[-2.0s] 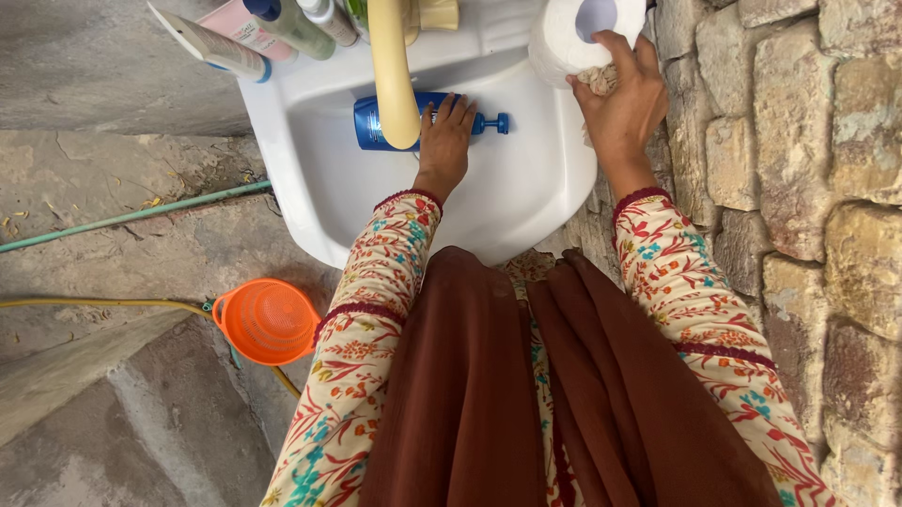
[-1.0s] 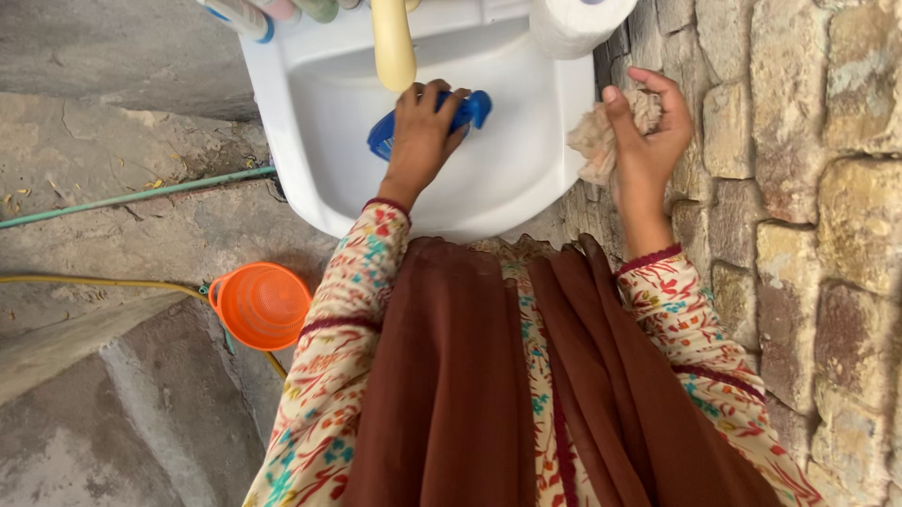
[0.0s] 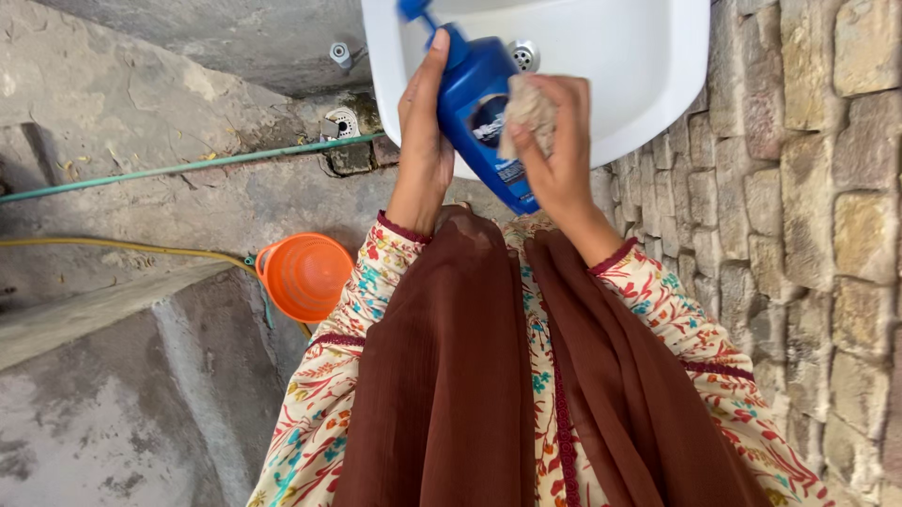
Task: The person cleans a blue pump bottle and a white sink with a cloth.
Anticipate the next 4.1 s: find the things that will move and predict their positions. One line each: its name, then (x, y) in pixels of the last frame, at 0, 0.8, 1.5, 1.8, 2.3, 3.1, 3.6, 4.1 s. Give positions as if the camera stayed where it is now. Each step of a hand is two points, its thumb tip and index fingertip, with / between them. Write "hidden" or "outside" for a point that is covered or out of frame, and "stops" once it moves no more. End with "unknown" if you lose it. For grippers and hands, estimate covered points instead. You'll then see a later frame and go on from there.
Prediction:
blue pump bottle: (489, 120) (470, 133) (512, 111) (521, 111) (519, 107) (526, 119) (535, 121) (522, 126)
beige cloth: (527, 115) (502, 61) (524, 67) (524, 37) (529, 37) (531, 1) outside (537, 25)
left hand: (435, 46)/(464, 48) (431, 74)/(483, 66) (475, 60)/(474, 14) (498, 69)/(465, 18) (499, 67)/(466, 8) (488, 78)/(475, 18) (538, 109)/(518, 44) (561, 156)/(505, 47)
right hand: (512, 114)/(524, 75) (473, 106)/(455, 48) (514, 94)/(524, 1) (496, 76)/(464, 39) (529, 79)/(506, 15) (541, 0)/outside outside (539, 24)/(543, 17)

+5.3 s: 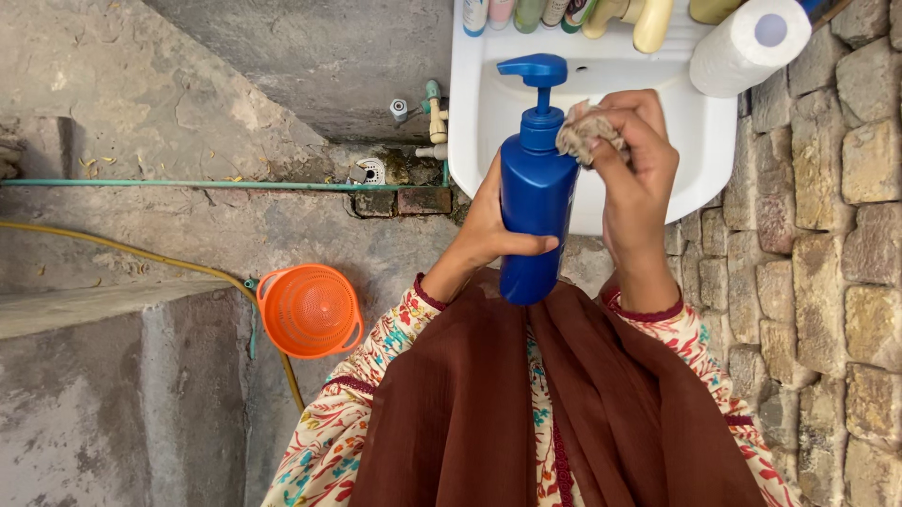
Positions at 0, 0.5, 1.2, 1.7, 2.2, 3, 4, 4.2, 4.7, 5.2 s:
blue pump bottle: (536, 208) (539, 212) (542, 204) (543, 199) (550, 196) (555, 195) (536, 169) (536, 148) (535, 168) (537, 164)
beige cloth: (586, 132) (590, 133) (573, 155) (571, 156) (596, 146) (611, 158) (598, 128) (573, 111) (557, 97) (560, 123)
left hand: (551, 240)/(537, 141) (560, 239)/(540, 146) (574, 230)/(539, 129) (575, 229)/(533, 125) (578, 232)/(539, 116) (586, 235)/(554, 118) (546, 194)/(541, 109) (539, 154)/(524, 86) (514, 135)/(534, 106) (504, 114)/(531, 99)
right hand: (593, 140)/(577, 130) (602, 135)/(584, 131) (572, 175)/(575, 154) (575, 168)/(568, 147) (606, 146)/(590, 128) (618, 166)/(600, 154) (596, 126)/(583, 118) (576, 147)/(568, 102) (575, 134)/(540, 89) (565, 165)/(545, 127)

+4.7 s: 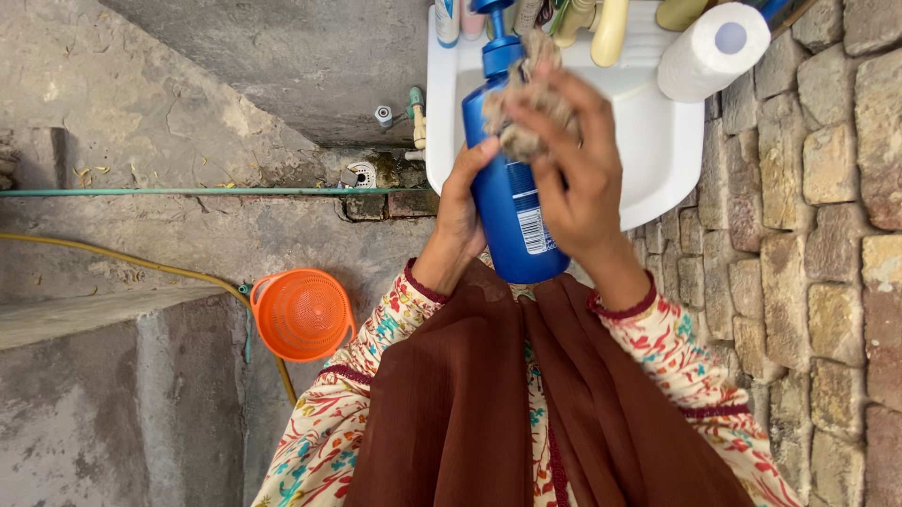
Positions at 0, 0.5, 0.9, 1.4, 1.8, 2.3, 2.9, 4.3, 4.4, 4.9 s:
blue pump bottle: (512, 176) (514, 172) (475, 148) (510, 159) (519, 152) (506, 146) (507, 131) (509, 140) (517, 130) (488, 147)
beige cloth: (526, 110) (531, 134) (519, 206) (566, 98) (530, 151) (564, 117) (532, 136) (578, 163) (586, 162) (514, 139)
left hand: (489, 145)/(510, 117) (478, 126)/(507, 109) (431, 109)/(480, 100) (468, 116)/(514, 110) (470, 126)/(514, 108) (432, 125)/(498, 92) (440, 99)/(504, 68) (426, 83)/(493, 80) (440, 86)/(461, 49) (462, 141)/(496, 104)
right hand: (545, 144)/(509, 103) (537, 174)/(516, 138) (537, 245)/(511, 236) (563, 118)/(558, 78) (532, 196)/(504, 180) (555, 137)/(556, 99) (546, 178)/(512, 150) (561, 181)/(553, 130) (553, 187)/(572, 126) (517, 168)/(503, 122)

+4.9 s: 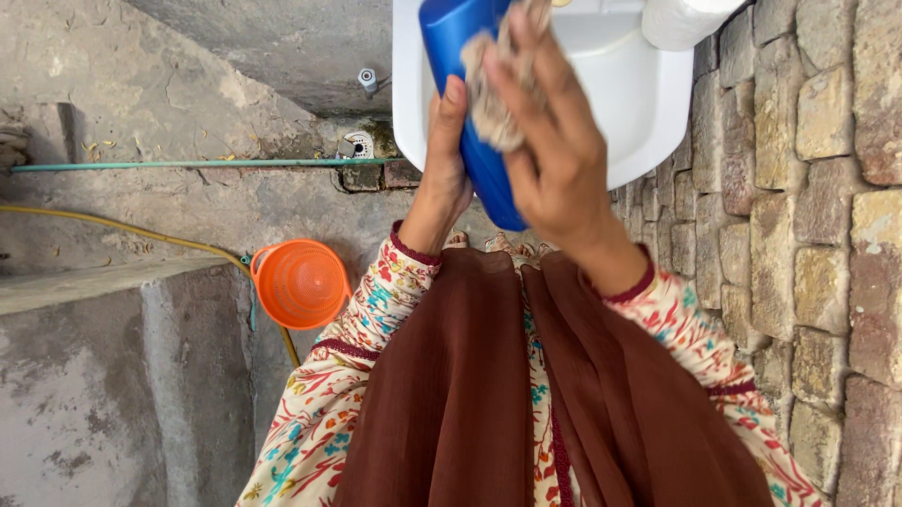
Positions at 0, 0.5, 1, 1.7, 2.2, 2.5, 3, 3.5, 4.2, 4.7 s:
blue pump bottle: (479, 99) (434, 73) (469, 81) (481, 82) (465, 67) (467, 73) (468, 71) (473, 62) (473, 68) (467, 74)
beige cloth: (500, 82) (513, 142) (514, 152) (573, 125) (544, 102) (531, 96) (524, 83) (538, 120) (556, 104) (556, 111)
left hand: (449, 90)/(488, 54) (371, 30)/(437, 5) (428, 31)/(474, 29) (402, 51)/(474, 33) (428, 68)/(459, 44) (441, 70)/(491, 33) (462, 64)/(486, 49) (468, 53)/(501, 45) (482, 55)/(500, 48) (471, 67)/(486, 56)
right hand: (506, 115)/(487, 60) (531, 175)/(494, 162) (548, 176)/(503, 160) (566, 156)/(566, 114) (527, 128)/(534, 76) (531, 125)/(519, 85) (525, 127)/(512, 82) (531, 144)/(512, 134) (565, 127)/(550, 116) (564, 126)/(549, 116)

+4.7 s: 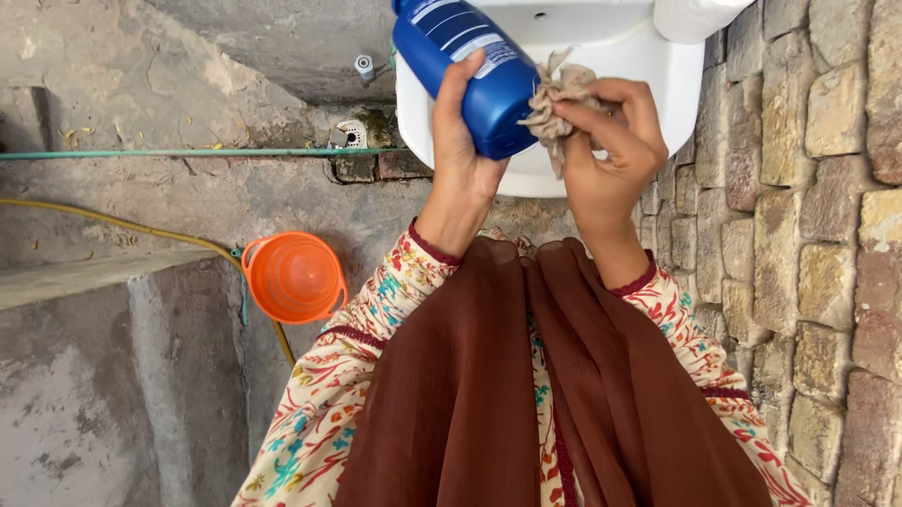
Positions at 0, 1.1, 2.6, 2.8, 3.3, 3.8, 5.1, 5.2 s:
beige cloth: (560, 104) (565, 111) (557, 137) (553, 134) (547, 140) (545, 147) (562, 104) (559, 99)
left hand: (474, 57)/(487, 46) (468, 58)/(496, 42) (453, 65)/(493, 31) (454, 67)/(501, 32) (453, 71)/(500, 38) (448, 77)/(491, 42) (438, 73)/(478, 40) (443, 78)/(478, 47)
right hand: (567, 120)/(552, 110) (558, 113)/(569, 100) (551, 130)/(578, 136) (543, 124)/(574, 130) (541, 131)/(570, 137) (541, 128)/(566, 140) (550, 108)/(565, 92) (540, 113)/(550, 82)

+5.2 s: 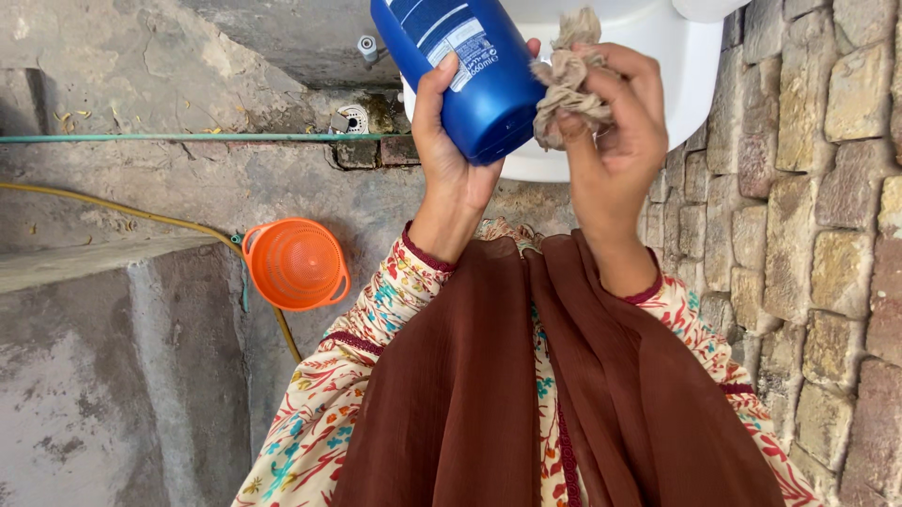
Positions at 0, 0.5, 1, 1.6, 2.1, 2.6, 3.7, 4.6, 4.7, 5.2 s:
blue pump bottle: (462, 63) (453, 62) (457, 67) (467, 52) (468, 61) (492, 79) (545, 87) (533, 63) (529, 62) (514, 82)
beige cloth: (569, 87) (525, 115) (556, 101) (574, 69) (529, 69) (509, 49) (577, 55) (566, 101) (563, 111) (562, 96)
left hand: (447, 64)/(483, 31) (453, 56)/(479, 51) (457, 59)/(477, 50) (475, 50)/(475, 34) (440, 88)/(492, 63) (475, 112)/(490, 69) (520, 131)/(522, 60) (472, 74)/(476, 39) (499, 108)/(484, 38) (536, 138)/(505, 53)
right hand: (549, 102)/(560, 69) (516, 149)/(496, 138) (521, 146)/(507, 130) (555, 141)/(529, 113) (526, 121)/(516, 66) (484, 83)/outside (582, 18)/outside (579, 96)/(596, 47) (555, 120)/(596, 49) (579, 93)/(560, 36)

